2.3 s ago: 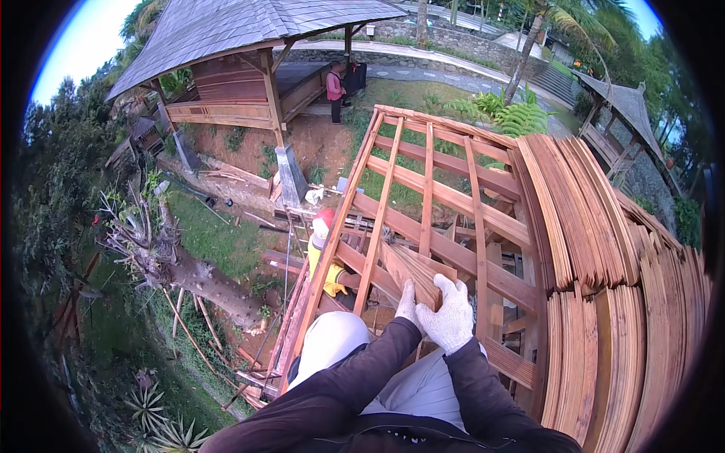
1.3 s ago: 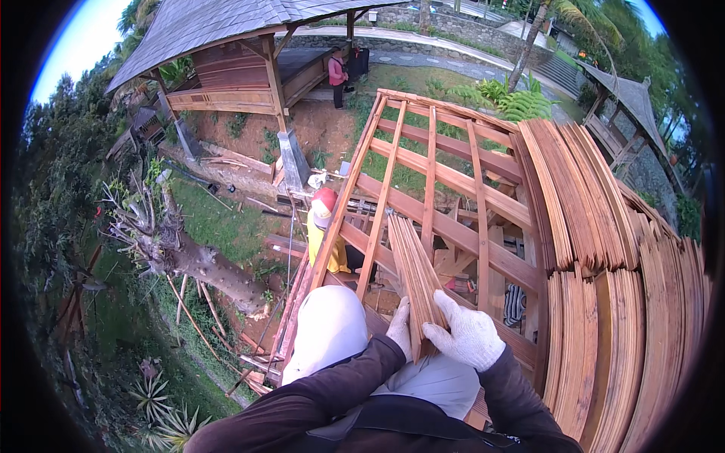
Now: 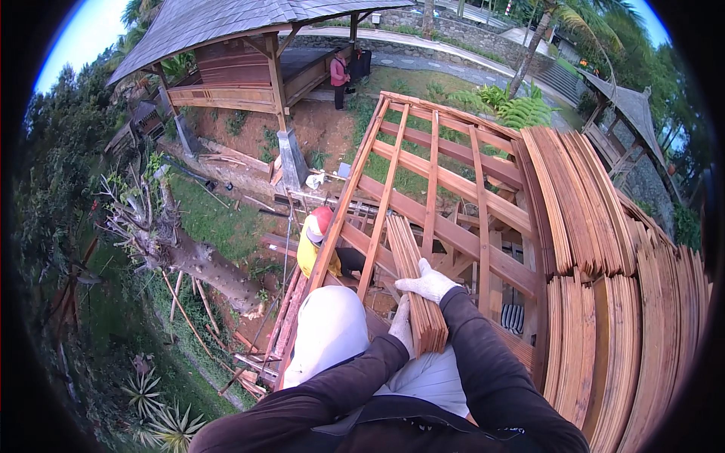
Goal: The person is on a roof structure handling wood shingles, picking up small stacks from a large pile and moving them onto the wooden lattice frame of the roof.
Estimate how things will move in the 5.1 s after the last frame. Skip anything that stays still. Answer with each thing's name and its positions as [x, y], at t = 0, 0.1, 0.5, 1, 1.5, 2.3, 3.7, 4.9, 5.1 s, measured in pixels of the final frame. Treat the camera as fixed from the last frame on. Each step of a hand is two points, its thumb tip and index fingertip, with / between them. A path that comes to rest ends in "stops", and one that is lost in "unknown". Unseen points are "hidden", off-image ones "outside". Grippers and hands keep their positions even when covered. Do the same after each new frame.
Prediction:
left hand: [405, 296]/[428, 296] [405, 295]/[427, 294] [414, 300]/[428, 300] stops
right hand: [399, 286]/[428, 261] [400, 283]/[427, 259] [413, 280]/[430, 269] stops

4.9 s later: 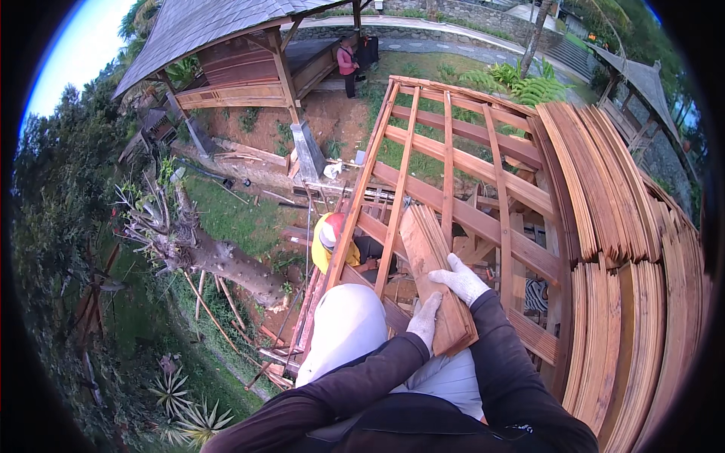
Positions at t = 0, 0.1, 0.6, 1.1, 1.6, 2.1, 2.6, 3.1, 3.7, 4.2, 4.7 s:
small stack of wooden shingles: [436, 280] [438, 279] [435, 279] [437, 277] [426, 282] [427, 283] [424, 295] [419, 297] [426, 299] [433, 305] [462, 284]
left hand: [436, 295]/[441, 293] [437, 295]/[441, 293] [438, 295]/[441, 292] [437, 294]/[447, 292] [418, 306]/[429, 305] [422, 310]/[435, 310] [417, 324]/[428, 322] [408, 327]/[431, 330] [426, 333]/[439, 333] [438, 351]/[429, 329] [450, 375]/[430, 321]
right hand: [433, 274]/[452, 257] [433, 274]/[452, 256] [433, 273]/[451, 257] [435, 273]/[450, 256] [421, 280]/[438, 265] [423, 283]/[439, 264] [421, 294]/[437, 275] [407, 285]/[433, 259] [418, 286]/[443, 267] [428, 293]/[442, 272] [470, 292]/[489, 259]

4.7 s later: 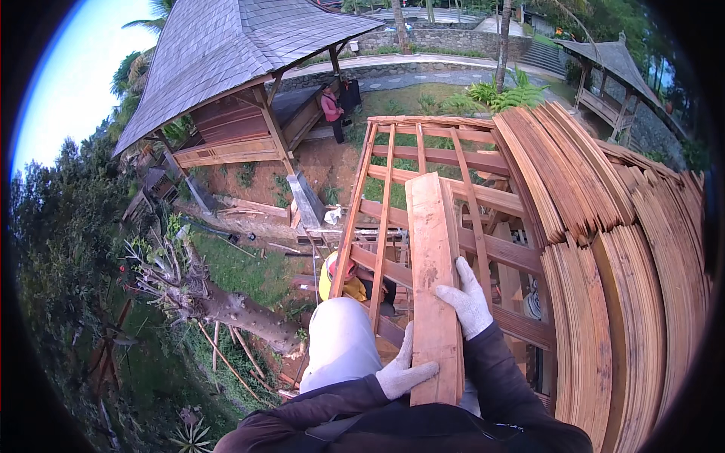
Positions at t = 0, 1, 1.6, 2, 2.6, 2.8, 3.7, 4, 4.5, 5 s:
left hand: [437, 366]/[415, 322] [391, 177]/[391, 174] [355, 164]/[352, 171] [360, 179]/[359, 186] [366, 192]/[365, 191] [371, 200]/[370, 199] [417, 234]/[418, 228] [443, 299]/[436, 293] [451, 313]/[451, 301] [451, 314]/[451, 302]

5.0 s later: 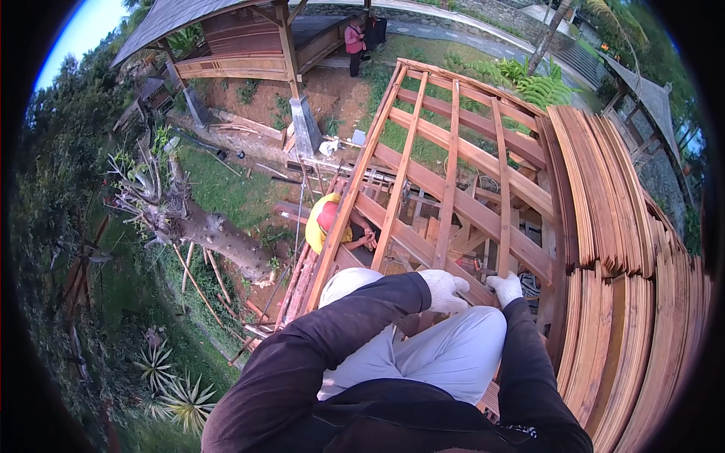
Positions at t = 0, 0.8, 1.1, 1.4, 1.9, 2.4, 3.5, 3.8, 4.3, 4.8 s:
left hand: [463, 307]/[462, 290] [462, 306]/[462, 288] [462, 305]/[462, 288] [462, 305]/[463, 286] [457, 307]/[457, 287] [456, 311]/[457, 288] [457, 316]/[451, 313] [455, 318]/[450, 315] [454, 320]/[451, 315] [441, 320]/[442, 317]
right hand: [490, 279]/[494, 276] [491, 279]/[493, 275] [490, 278]/[493, 275] [490, 278]/[493, 275] [489, 278]/[493, 275] [489, 275]/[492, 272] [435, 249]/[451, 240] [433, 251]/[446, 243] [430, 255]/[440, 248] [428, 255]/[439, 248]

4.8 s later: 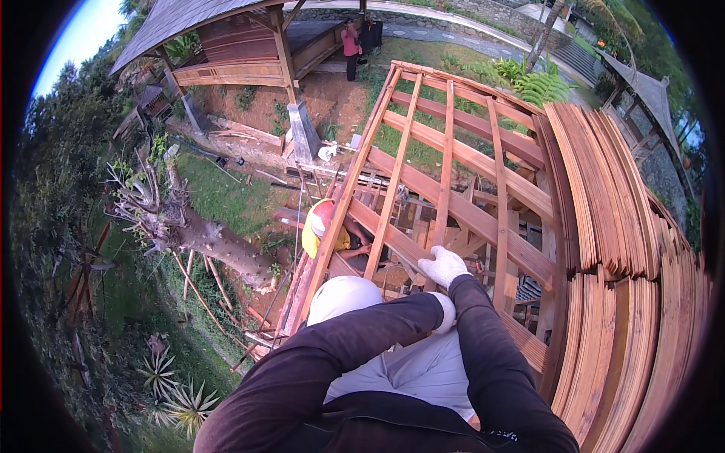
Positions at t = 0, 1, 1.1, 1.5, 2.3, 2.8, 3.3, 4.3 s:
left hand: [437, 330]/[438, 326] [446, 332]/[441, 328] [444, 332]/[439, 328] [442, 329]/[438, 323] [431, 329]/[435, 315] [444, 328]/[448, 322] [450, 326]/[456, 322] [448, 327]/[455, 321]
right hand: [423, 262]/[435, 254] [423, 261]/[435, 255] [422, 262]/[434, 256] [420, 259]/[433, 254] [410, 267]/[418, 257] [506, 235]/[526, 235] [511, 253]/[515, 260] [497, 253]/[496, 259]

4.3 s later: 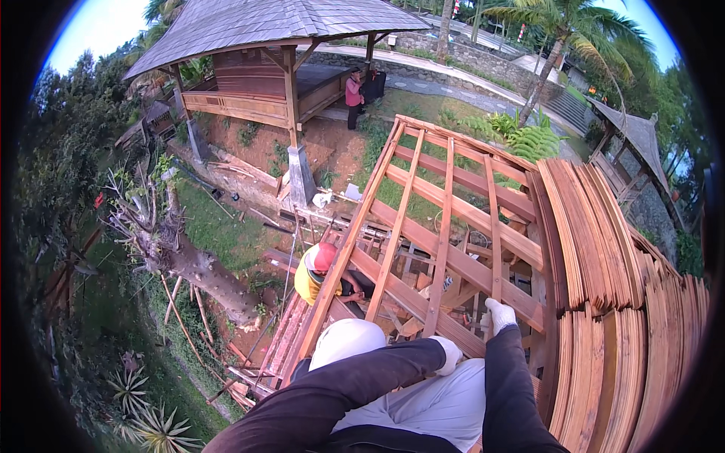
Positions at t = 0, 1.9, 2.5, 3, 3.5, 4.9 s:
right hand: [490, 299]/[489, 305] [492, 303]/[500, 305] [445, 298]/[457, 289] [437, 310]/[446, 304] stops

